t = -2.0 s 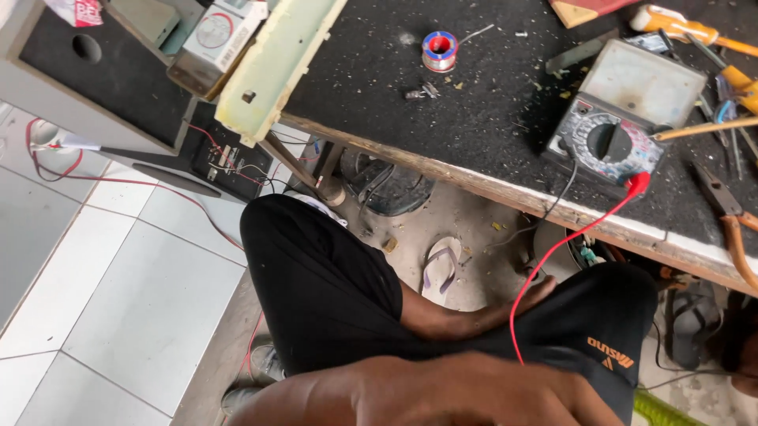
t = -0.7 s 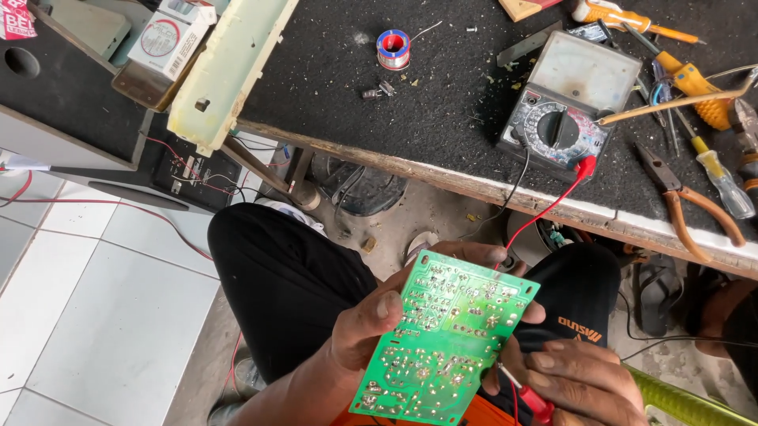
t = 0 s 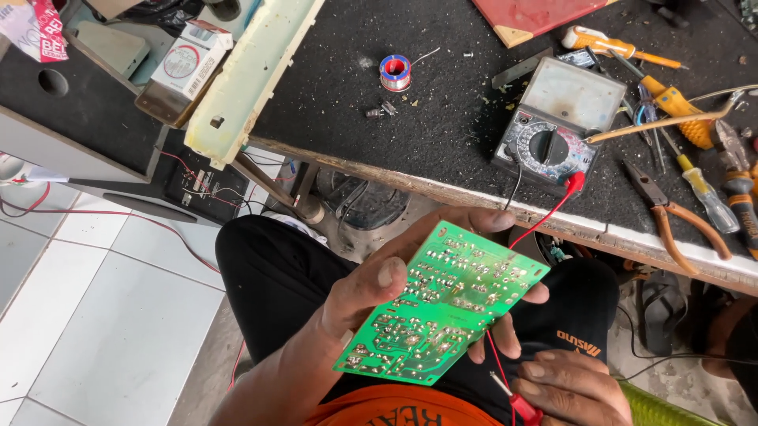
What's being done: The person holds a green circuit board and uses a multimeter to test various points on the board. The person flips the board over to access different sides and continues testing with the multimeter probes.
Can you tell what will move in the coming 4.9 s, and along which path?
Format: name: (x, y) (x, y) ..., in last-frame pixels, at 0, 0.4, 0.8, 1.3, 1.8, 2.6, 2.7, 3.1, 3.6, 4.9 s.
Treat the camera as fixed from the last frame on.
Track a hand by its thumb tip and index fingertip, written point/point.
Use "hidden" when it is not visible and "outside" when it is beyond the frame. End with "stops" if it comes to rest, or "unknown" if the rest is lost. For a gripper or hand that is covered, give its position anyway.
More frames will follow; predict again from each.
green circuit board: (441, 304) (465, 263) (468, 245) (439, 223) (449, 315) (446, 329) (446, 327) (446, 319) (466, 292) (471, 263)
red multimeter probe: (521, 406) (504, 382) (496, 371) (497, 375) (584, 383) (569, 373) (565, 367) (553, 346) (591, 350) (519, 366)
left hand: (401, 272)/(503, 224) (401, 252)/(569, 142) (406, 214)/(583, 107) (368, 171)/(530, 111) (421, 270)/(522, 261) (429, 290)/(523, 283) (427, 284)/(522, 281) (433, 263)/(524, 273) (446, 242)/(533, 237) (442, 239)/(505, 195)
right hand: (545, 417)/(522, 382) (524, 395)/(506, 365) (510, 382)/(498, 356) (512, 382)/(499, 356) (559, 376)/(560, 341) (537, 353)/(541, 336) (535, 353)/(538, 329) (525, 333)/(531, 312) (573, 357)/(586, 327) (499, 364)/(501, 333)

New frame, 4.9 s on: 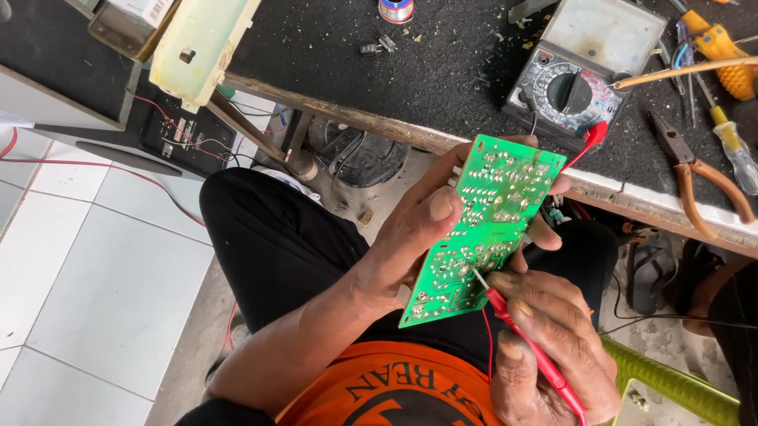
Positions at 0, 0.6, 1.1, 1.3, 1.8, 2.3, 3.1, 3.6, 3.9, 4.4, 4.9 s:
green circuit board: (483, 230) (485, 236) (485, 237) (482, 231) (478, 229) (482, 235) (479, 229) (470, 213) (477, 209) (520, 209) (556, 178)
red multimeter probe: (529, 343) (537, 337) (540, 333) (536, 326) (533, 325) (539, 333) (534, 325) (568, 320) (544, 307) (590, 292) (604, 295)
left hand: (453, 201)/(527, 150) (461, 212)/(524, 154) (460, 211)/(521, 152) (462, 204)/(517, 153) (449, 195)/(512, 147) (459, 202)/(523, 153) (445, 186)/(521, 155) (415, 147)/(553, 170) (420, 161)/(494, 143) (509, 246)/(461, 111) (524, 260)/(477, 131)
right hand: (508, 340)/(510, 307) (509, 328)/(507, 296) (517, 322)/(510, 293) (509, 312)/(508, 287) (509, 310)/(510, 286) (510, 316)/(504, 293) (507, 310)/(505, 289) (503, 331)/(525, 300) (473, 306)/(495, 278) (537, 295)/(553, 276) (571, 264)/(579, 226)

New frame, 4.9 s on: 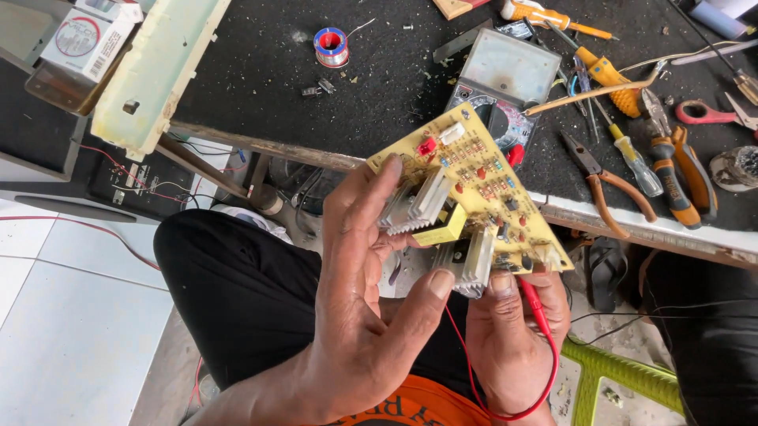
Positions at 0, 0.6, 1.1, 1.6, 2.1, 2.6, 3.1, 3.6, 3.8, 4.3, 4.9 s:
green circuit board: (471, 201) (484, 193) (491, 226) (471, 241) (466, 245) (471, 247) (468, 257) (464, 262) stops
red multimeter probe: (533, 302) (536, 295) (549, 289) (541, 340) (539, 352) (536, 356) (533, 367) (525, 363) (524, 365) (520, 363) (504, 363)
left hand: (439, 280)/(390, 169) (452, 297)/(398, 184) (467, 327)/(456, 265) (455, 322)/(465, 273) (447, 313)/(459, 271) (443, 313)/(450, 281) (429, 319)/(427, 243) (420, 313)/(429, 255) (418, 315)/(430, 254) (420, 318)/(431, 262) (412, 311)/(409, 246)
right hand: (502, 276)/(507, 240) (507, 275)/(517, 246) (519, 290)/(523, 301) (480, 351)/(504, 315) (492, 323)/(500, 323) (486, 319)/(491, 325) (465, 350)/(488, 332) (467, 359)/(504, 315) (460, 355)/(476, 342) (473, 331)/(474, 335) (448, 346)/(462, 338)

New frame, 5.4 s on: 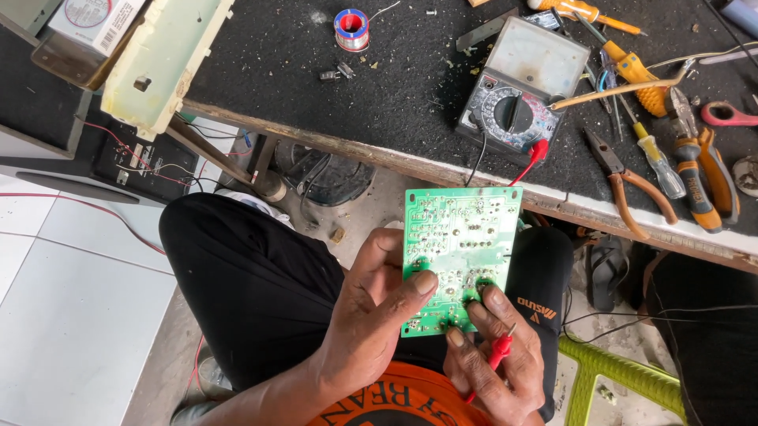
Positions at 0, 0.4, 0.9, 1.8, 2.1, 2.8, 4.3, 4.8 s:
green circuit board: (459, 258) (464, 263) (475, 273) (476, 277) (477, 277) (474, 275) (464, 265) (462, 259)
red multimeter probe: (495, 357) (537, 364) (541, 326) (534, 314) (528, 307) (522, 307) (552, 391) (536, 406)
left hand: (424, 282)/(422, 244) (420, 279)/(432, 240) (436, 286)/(448, 258) (440, 291)/(446, 267) (444, 294)/(448, 276) (444, 292)/(444, 276) (426, 282)/(425, 239) (427, 273)/(435, 249)
right hand: (444, 346)/(455, 333) (518, 360)/(543, 345) (529, 322)/(531, 295) (520, 305)/(516, 277) (513, 297)/(508, 273) (506, 298)/(502, 274) (538, 416)/(543, 400) unknown

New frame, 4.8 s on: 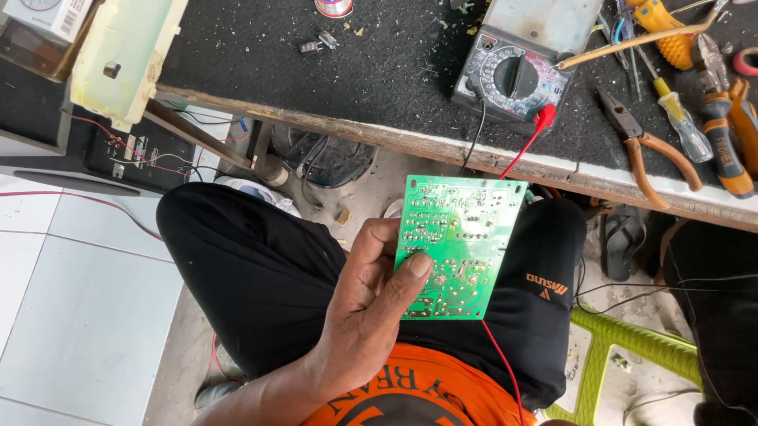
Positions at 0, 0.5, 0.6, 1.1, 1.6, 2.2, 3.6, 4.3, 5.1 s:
green circuit board: (457, 247) (454, 248) (454, 249) (448, 248) (446, 247) (442, 244) (443, 243) (449, 238) (444, 235)
red multimeter probe: (542, 398) (530, 406) (528, 408) (493, 318) (513, 312) (497, 307) (490, 311) (506, 314) (485, 329)
left hand: (419, 264)/(429, 237) (415, 265)/(423, 234) (415, 266)/(423, 238) (414, 269)/(421, 241) (416, 272)/(418, 236) (413, 266)/(416, 235) (415, 269)/(416, 236) (388, 275)/(387, 222) (386, 264)/(408, 217)

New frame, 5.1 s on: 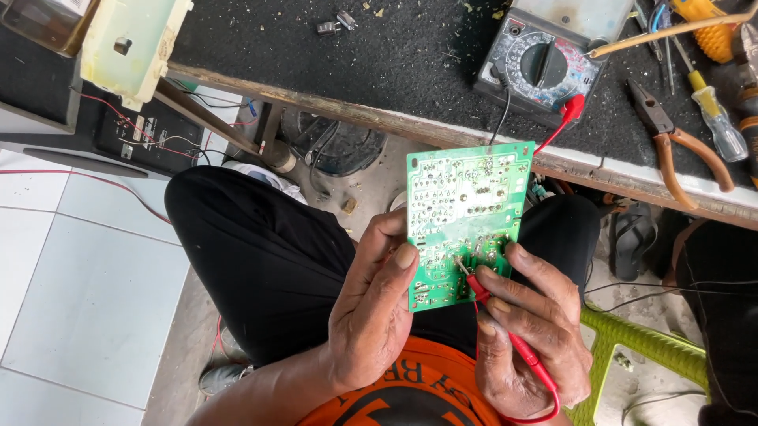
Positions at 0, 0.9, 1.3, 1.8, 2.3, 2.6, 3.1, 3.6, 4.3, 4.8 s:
green circuit board: (467, 225) (472, 227) (472, 227) (476, 232) (476, 232) (473, 230) (478, 233) (478, 233) (481, 234) (474, 230)
red multimeter probe: (506, 324) (510, 325) (508, 324) (513, 327) (507, 323) (510, 323) (519, 326) (523, 323) (532, 333) (515, 324)
left hand: (405, 253)/(427, 206) (454, 285)/(439, 213) (451, 284)/(441, 219) (456, 284)/(448, 221) (451, 284)/(448, 223) (453, 283)/(445, 222) (454, 284)/(451, 222) (447, 279)/(452, 226) (453, 290)/(450, 216) (450, 283)/(449, 218)
right hand: (487, 320)/(494, 311) (490, 320)/(497, 309) (486, 319)/(492, 310) (495, 323)/(501, 311) (483, 320)/(492, 309) (491, 318)/(498, 309) (494, 318)/(502, 309) (493, 318)/(497, 305) (503, 324)/(510, 313) (490, 315)/(498, 305)

